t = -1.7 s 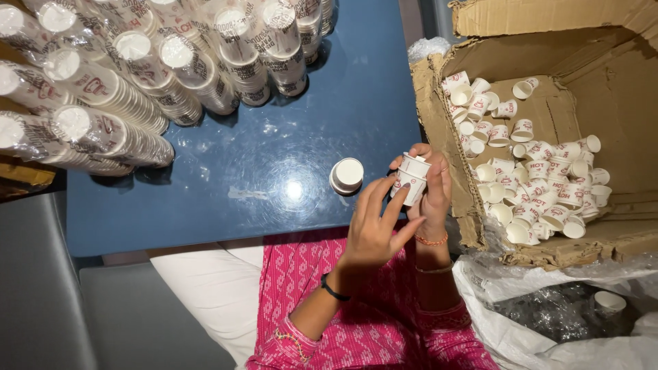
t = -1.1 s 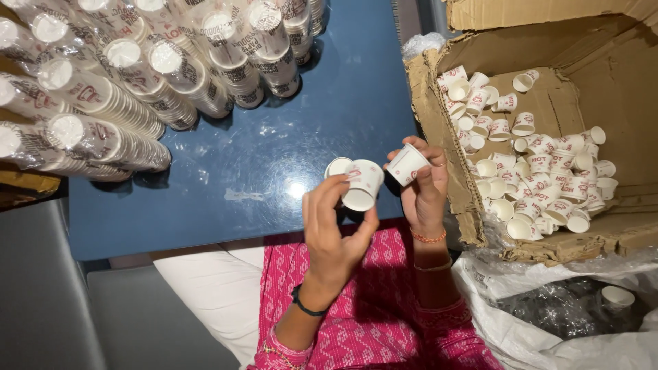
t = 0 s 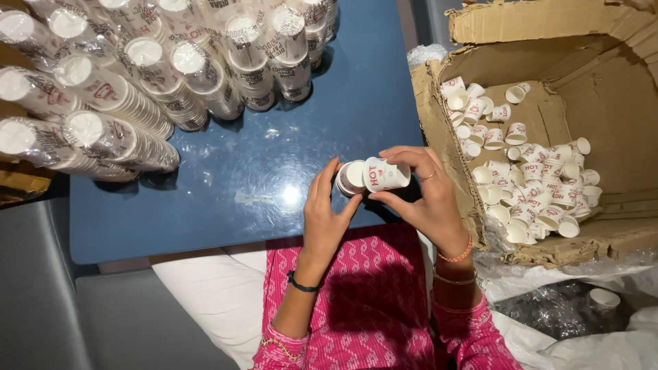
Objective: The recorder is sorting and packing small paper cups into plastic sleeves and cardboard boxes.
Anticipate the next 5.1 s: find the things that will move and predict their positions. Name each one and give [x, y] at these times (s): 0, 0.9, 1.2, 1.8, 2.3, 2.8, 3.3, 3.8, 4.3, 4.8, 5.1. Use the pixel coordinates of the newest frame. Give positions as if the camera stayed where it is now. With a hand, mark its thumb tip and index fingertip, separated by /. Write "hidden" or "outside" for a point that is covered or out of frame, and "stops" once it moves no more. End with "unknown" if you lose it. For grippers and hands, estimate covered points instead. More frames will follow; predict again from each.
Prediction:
small white paper cup: [387, 175] [355, 172] [355, 172] [355, 172] [355, 172] [355, 172] [355, 172] [355, 172] [355, 172] hidden hidden
small white paper cup: hidden hidden hidden hidden hidden hidden hidden hidden [409, 195] [357, 163] [355, 169]
small white paper cup: hidden hidden hidden hidden hidden hidden hidden [517, 202] [441, 223] [425, 178] [428, 177]
handful of white paper cups: hidden hidden hidden [456, 91] [452, 101] [491, 147] [519, 150] [507, 181] [441, 204] [418, 170] [420, 168]
left hand: [360, 195]/[336, 158] [362, 190]/[345, 157] [361, 190]/[346, 157] [357, 187]/[343, 158] [355, 190]/[342, 159] [355, 188]/[343, 158] [368, 192]/[345, 154] [407, 212]/[406, 195] [403, 220]/[420, 191] [359, 176]/[332, 138] [361, 181]/[335, 147]
right hand: [373, 192]/[396, 157] [460, 161]/[469, 99] [484, 116]/[489, 73] [457, 118]/[451, 76] [452, 119]/[444, 86] [492, 155]/[473, 146] [527, 162]/[515, 139] [539, 197]/[509, 157] [444, 197]/[425, 178] [440, 167]/[420, 141] [443, 168]/[422, 141]

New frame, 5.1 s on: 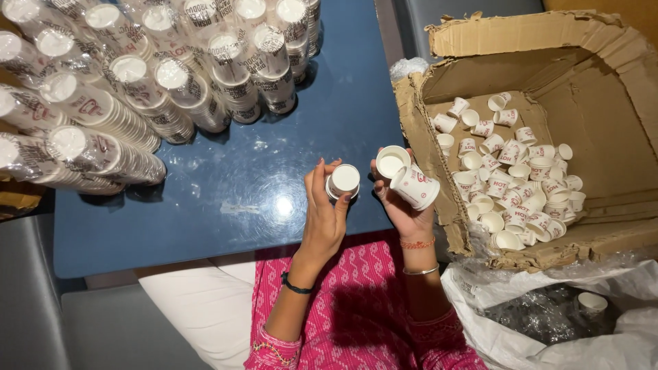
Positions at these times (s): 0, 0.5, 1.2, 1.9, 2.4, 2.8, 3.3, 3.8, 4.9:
small white paper cup: [393, 162] [392, 169] [394, 172] [397, 181] [350, 175] [349, 179] [349, 179] hidden hidden
small white paper cup: [415, 187] [416, 193] [423, 193] [426, 203] [427, 198] [422, 199] [413, 207] [350, 178] [343, 179]
handful of white paper cups: [407, 179] [410, 182] [419, 187] [427, 201] [426, 196] [424, 197] [420, 194] [418, 194] [413, 188]
left hand: [349, 193]/[323, 160] [375, 194]/[383, 170] [386, 187]/[377, 186] [394, 199]/[383, 152] [361, 186]/[336, 163] [376, 198]/[341, 170] [414, 227]/[421, 196] [344, 206]/[369, 165] [412, 232]/[412, 206]
right hand: [429, 178]/[408, 152] [424, 173]/[405, 156] [422, 176]/[409, 164] [423, 187]/[416, 178] [426, 182]/[419, 173] [425, 183]/[416, 173] [420, 194]/[408, 178] [426, 188]/[412, 175] [416, 188]/[404, 178]

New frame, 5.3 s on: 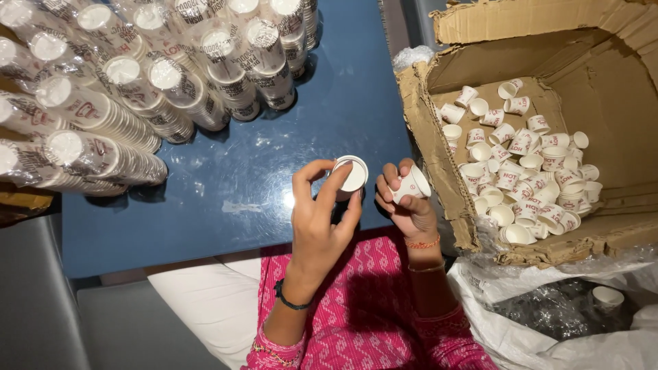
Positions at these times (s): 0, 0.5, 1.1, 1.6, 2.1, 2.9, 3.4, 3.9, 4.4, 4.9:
small white paper cup: [349, 175] [335, 177] hidden hidden hidden hidden hidden hidden hidden hidden
handful of white paper cups: [411, 185] [400, 168] [405, 160] [356, 172] [352, 164] stops
left hand: [358, 192]/[348, 165] [395, 207]/[384, 174] [357, 192]/[335, 166] [357, 193]/[340, 162] [351, 195]/[335, 160] [354, 180]/[333, 156] [358, 182]/[339, 153] stops
right hand: [404, 201]/[403, 174] [391, 191]/[391, 156] [412, 182]/[430, 154] [371, 186]/[351, 159] [452, 204]/[456, 177] [476, 182]/[454, 145] [468, 189]/[446, 155] [462, 183]/[450, 159] [466, 193]/[454, 179] [490, 193]/[463, 179]

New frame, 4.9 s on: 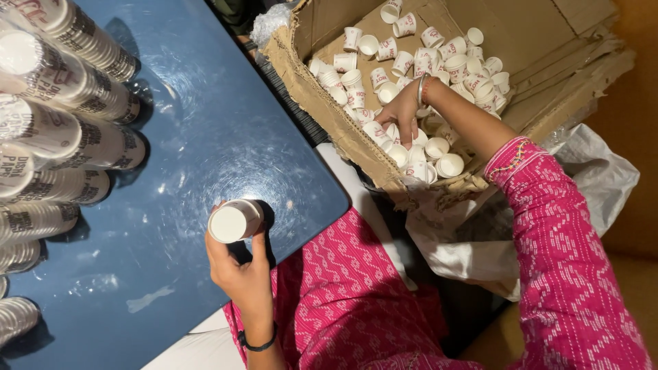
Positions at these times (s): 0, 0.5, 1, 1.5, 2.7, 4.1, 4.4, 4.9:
small white paper cup: hidden hidden hidden hidden [442, 113] [362, 144] [365, 142] [357, 156]
small white paper cup: hidden hidden hidden hidden hidden [399, 138] [397, 130] [406, 97]
small white paper cup: hidden hidden hidden hidden [471, 123] [393, 174] [392, 164] [395, 128]
small white paper cup: hidden hidden hidden hidden [504, 121] [434, 157] [432, 149] [427, 122]
left hand: [258, 225]/[222, 210] [259, 225]/[221, 210] [260, 224]/[221, 209] [262, 225]/[223, 208] [262, 227]/[215, 211] [371, 182]/[366, 129] [370, 163]/[369, 127] [361, 170]/[339, 148]
right hand: [408, 147]/[380, 141] [388, 150]/[375, 146] [403, 158]/[381, 143] [424, 121]/[406, 101] [535, 119]/[498, 98] [465, 155]/[418, 133] [461, 148]/[417, 133] [451, 119]/[416, 100]

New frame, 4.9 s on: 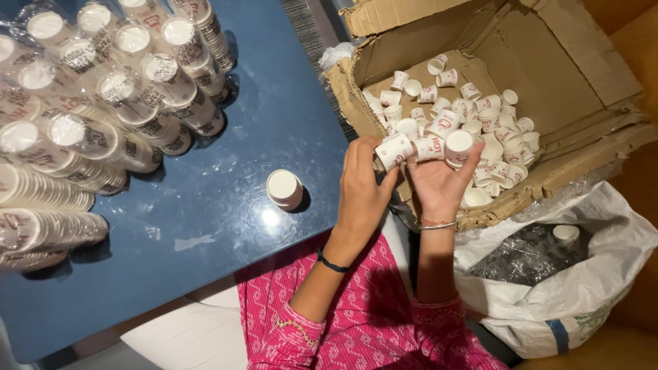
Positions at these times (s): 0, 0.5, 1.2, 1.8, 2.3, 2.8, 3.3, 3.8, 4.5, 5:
small white paper cup: [395, 151] [322, 172] [277, 184] [276, 190] [276, 190] hidden hidden hidden hidden hidden
small white paper cup: [443, 124] [448, 53] [354, 122] [349, 133] [359, 140] [294, 176] [276, 185] [275, 188] hidden hidden
small white paper cup: [429, 148] [424, 85] [340, 151] [336, 161] [337, 159] [339, 158] [337, 158] [342, 161] [272, 197] [270, 187]
small white paper cup: [407, 131] [398, 65] [317, 134] [311, 146] [312, 145] [313, 144] [311, 144] [319, 146] [326, 151] [324, 157]
small white paper cup: [459, 147] [463, 86] [374, 149] [372, 157] [381, 172] [373, 157] [372, 156] [375, 156] [362, 152] [362, 155]
left hand: [395, 167]/[381, 141] [340, 182]/[306, 154] [305, 187]/[261, 173] [308, 193]/[255, 171] [363, 148]/[353, 125] [313, 176]/[280, 157] [303, 187]/[265, 174] [338, 173]/[339, 157] [289, 217]/[254, 185] [285, 197]/[249, 167]
right hand: [481, 146]/[452, 128] [493, 89]/[451, 60] [398, 150]/[371, 125] [396, 157]/[364, 130] [401, 175]/[369, 141] [394, 156]/[363, 137] [395, 154]/[362, 137] [398, 155]/[362, 141] [385, 147]/[356, 136] [383, 150]/[355, 140]

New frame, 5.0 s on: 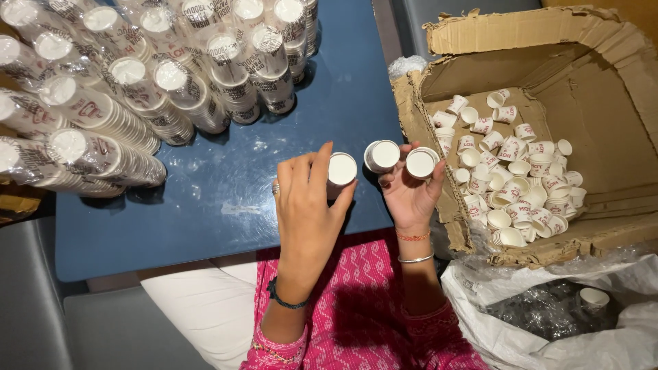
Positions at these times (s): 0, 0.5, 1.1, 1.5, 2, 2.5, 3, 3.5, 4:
small white paper cup: [382, 156] [376, 162] [366, 152] [339, 166] [331, 167] hidden hidden hidden hidden
small white paper cup: hidden hidden [389, 157] [384, 148] [384, 179] [342, 169] [337, 165] stops
small white paper cup: [422, 162] [422, 176] [420, 175] [417, 166] [416, 184] [414, 160] [423, 175] [416, 190] [377, 180]
left hand: [351, 184]/[328, 147] [385, 180]/[377, 144] [381, 170]/[356, 135] [349, 182]/[329, 146] [384, 196]/[374, 156] [354, 182]/[331, 153] [421, 209]/[402, 171] [416, 211]/[397, 168] [388, 205]/[365, 166]
right hand: [444, 163]/[418, 147] [448, 179]/[414, 155] [444, 180]/[412, 159] [442, 166]/[416, 147] [442, 193]/[408, 169] [443, 158]/[393, 142] [450, 179]/[412, 157] [444, 194]/[401, 161] [423, 192]/[401, 157]

